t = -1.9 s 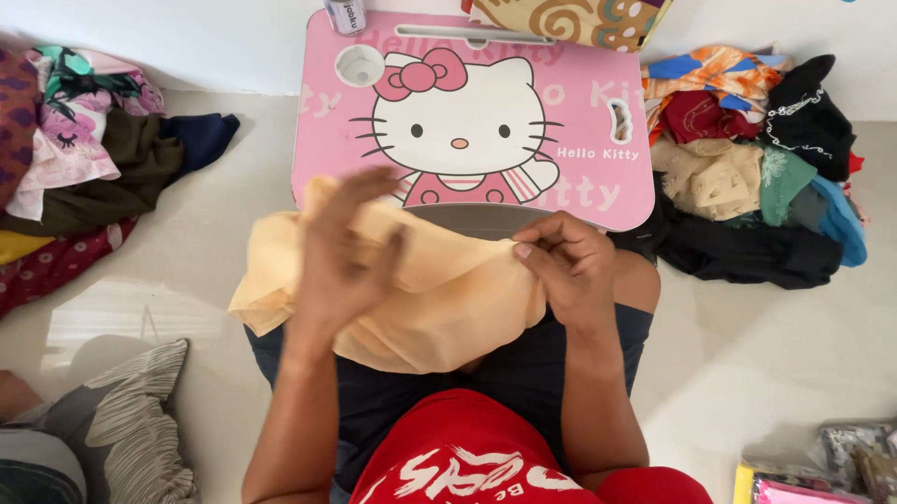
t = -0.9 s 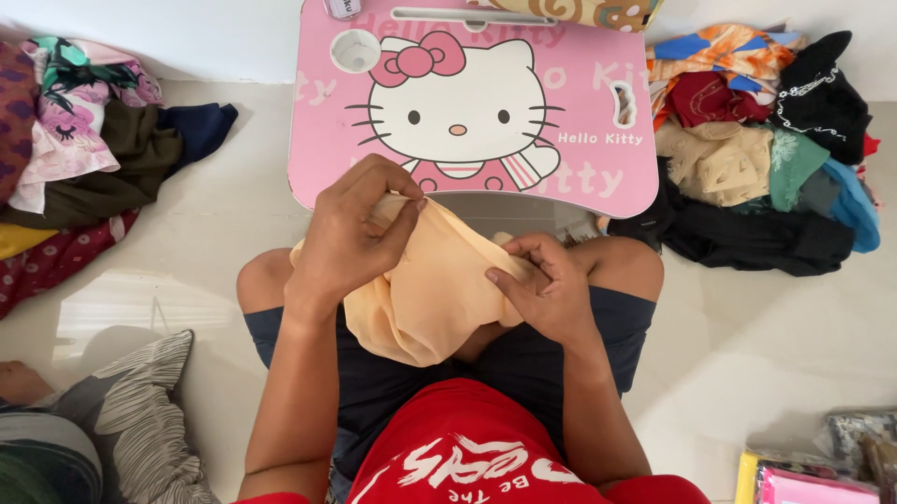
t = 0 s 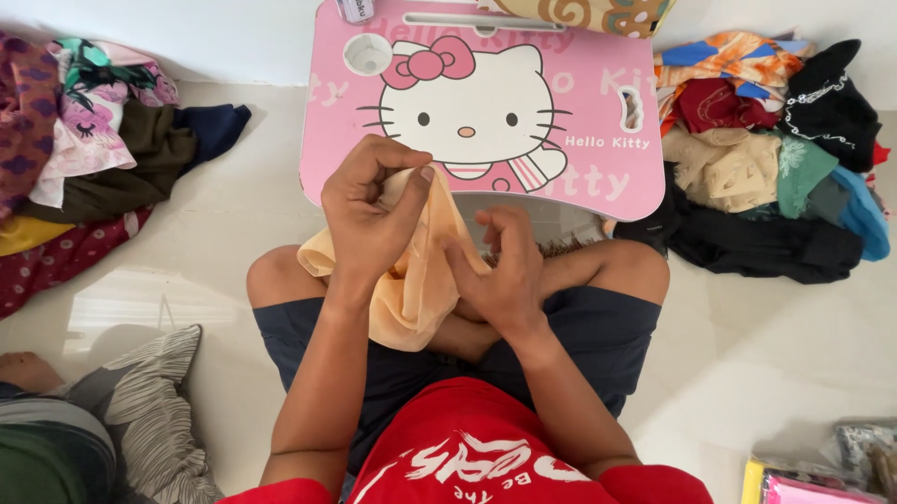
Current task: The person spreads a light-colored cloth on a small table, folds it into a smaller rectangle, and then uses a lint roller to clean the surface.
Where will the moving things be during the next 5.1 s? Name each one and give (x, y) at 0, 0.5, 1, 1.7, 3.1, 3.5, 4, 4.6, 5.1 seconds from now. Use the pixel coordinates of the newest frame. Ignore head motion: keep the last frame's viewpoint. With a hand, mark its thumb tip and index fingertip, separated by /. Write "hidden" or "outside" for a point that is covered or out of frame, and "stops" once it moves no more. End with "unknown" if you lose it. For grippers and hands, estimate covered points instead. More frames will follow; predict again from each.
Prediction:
peach cloth: (418, 266) (422, 258) (406, 249) (403, 243) (479, 290) (446, 268) (429, 286) (434, 301) (446, 304)
left hand: (426, 170)/(428, 158) (402, 172)/(405, 162) (370, 145)/(367, 139) (371, 138)/(366, 133) (378, 152)/(365, 141) (366, 103)/(390, 89) (378, 174)/(396, 144) (416, 217)/(420, 185) (434, 225)/(437, 197)
right hand: (445, 233)/(478, 215) (521, 234)/(514, 218) (468, 282)/(465, 270) (416, 301)/(426, 279) (776, 219)/(793, 200) (574, 178)/(577, 167) (461, 207)/(455, 203) (454, 244)/(465, 236) (469, 250)/(478, 243)

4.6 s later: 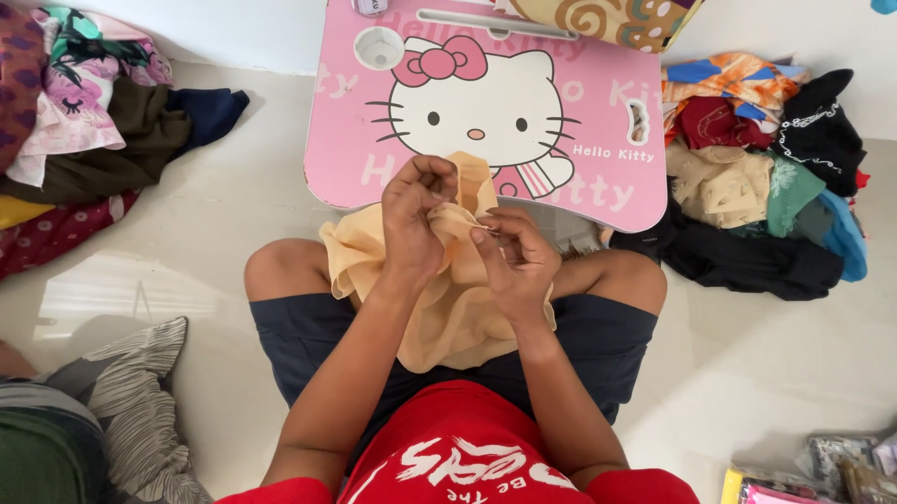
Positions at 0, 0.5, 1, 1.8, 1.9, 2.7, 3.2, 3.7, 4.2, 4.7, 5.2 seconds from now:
peach cloth: (448, 287) (461, 290) (489, 297) (585, 232) (585, 232) (526, 225) (551, 269) (524, 253) (498, 249) (473, 238) (434, 236)
left hand: (437, 202)/(443, 171) (456, 211)/(460, 184) (487, 273)/(491, 251) (387, 254)/(408, 232) (374, 241)/(396, 213) (241, 188)/(264, 165) (530, 241)/(517, 155) (502, 182)/(498, 173) (487, 209)/(479, 209) (487, 237)/(482, 207) (511, 253)/(511, 240)
right hand: (471, 232)/(483, 225) (486, 239)/(494, 233) (611, 235)/(617, 228) outside outside (856, 93)/(862, 86) (569, 182)/(579, 177) (566, 189)/(567, 178) (498, 238)/(519, 200) (499, 230)/(503, 226) (513, 248)/(519, 246)

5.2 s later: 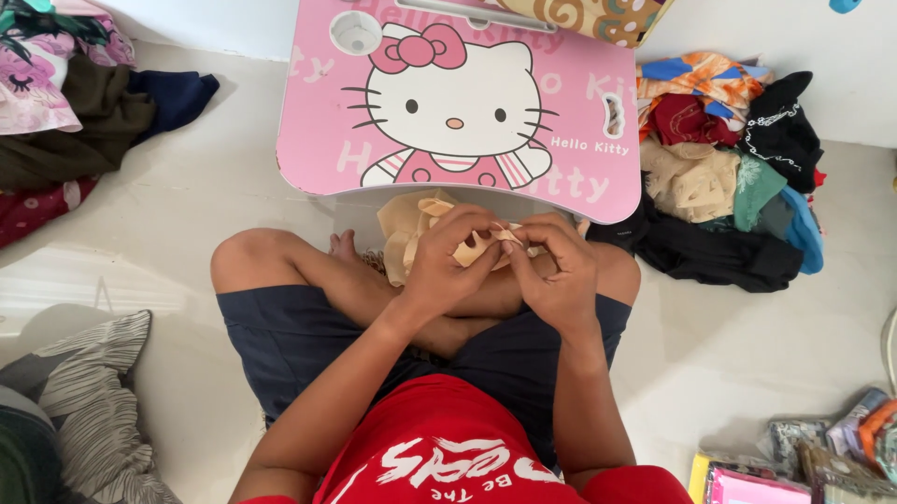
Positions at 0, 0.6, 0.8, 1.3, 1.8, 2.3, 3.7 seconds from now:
peach cloth: (428, 224) (486, 272) (537, 280) (545, 278) (540, 239) (490, 107) (481, 61)
left hand: (504, 242)/(504, 229) (528, 291)/(530, 282) (515, 299)/(525, 291) (440, 269)/(420, 219) (316, 169)/(261, 146) outside outside
right hand: (506, 237)/(512, 235) (564, 284)/(566, 283) (635, 300)/(645, 279) outside outside (865, 83)/outside (862, 39)/outside

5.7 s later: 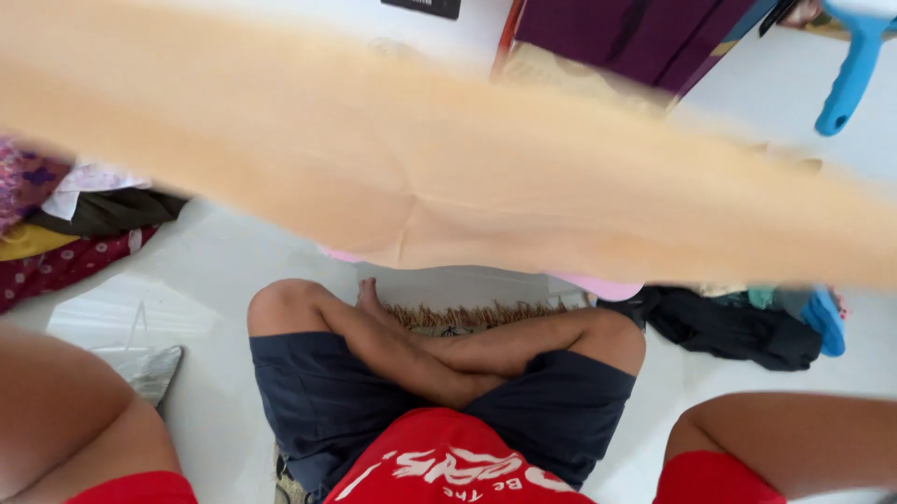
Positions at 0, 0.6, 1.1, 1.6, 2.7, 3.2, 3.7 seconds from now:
peach cloth: hidden (502, 211) (482, 197) (468, 188) (453, 271) (450, 287) (448, 300)

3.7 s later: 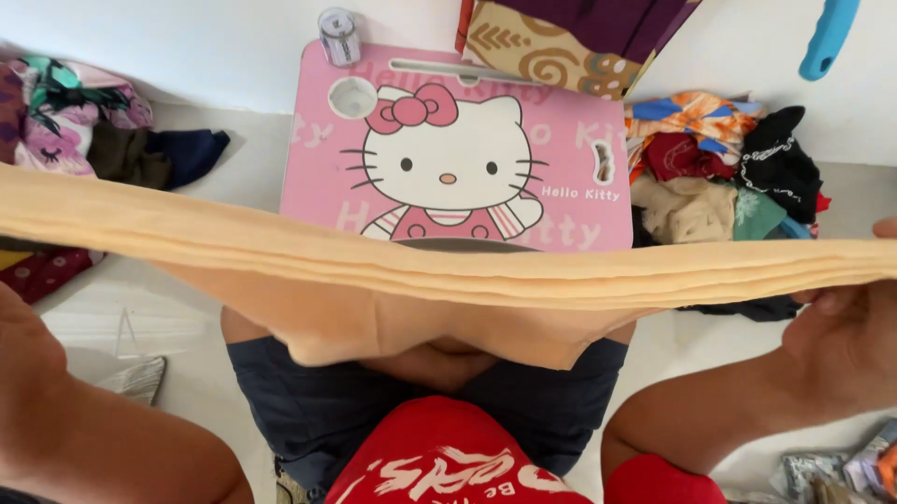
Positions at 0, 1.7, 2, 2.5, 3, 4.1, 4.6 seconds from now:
peach cloth: (442, 287) (367, 280) (438, 248) (434, 231) (431, 175) (431, 224) (427, 233)
right hand: (890, 258)/(890, 235) (895, 309)/outside (840, 251)/(882, 215) (596, 133)/(603, 133) (588, 92)/(590, 90) (593, 237)/(594, 240) (580, 258)/(588, 252)

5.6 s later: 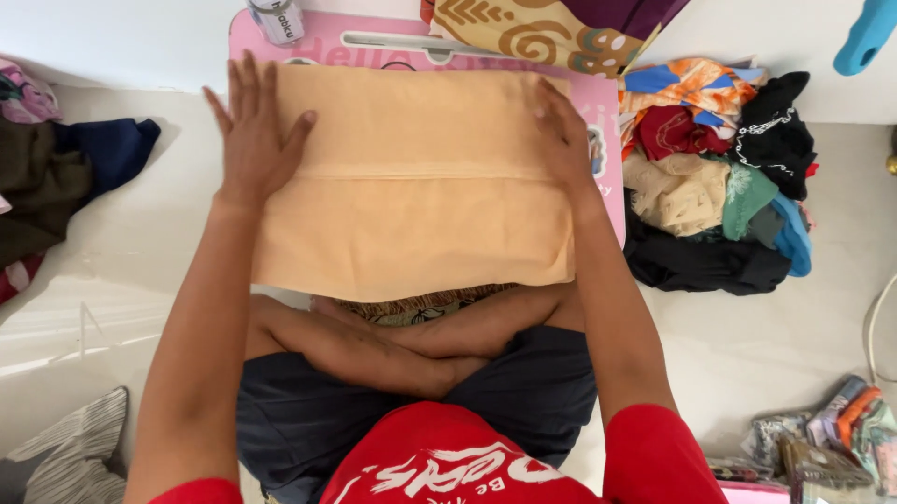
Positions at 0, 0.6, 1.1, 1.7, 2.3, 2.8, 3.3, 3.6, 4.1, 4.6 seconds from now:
peach cloth: (413, 179) (415, 173) (416, 165) (410, 153) (406, 154) (419, 148) (414, 154) stops
left hand: (310, 118)/(267, 67) (300, 274)/(238, 239) (294, 228)/(242, 212) (278, 246)/(266, 249) (262, 268)/(262, 273) (269, 236)/(262, 226) (255, 266)/(252, 266) (238, 266)/(235, 266) (251, 268)/(255, 270) (248, 260)/(256, 267)
right hand: (536, 123)/(540, 94) (541, 246)/(593, 226) (337, 172)/(338, 132) (259, 153)/(253, 107) (259, 150)/(250, 106) stops

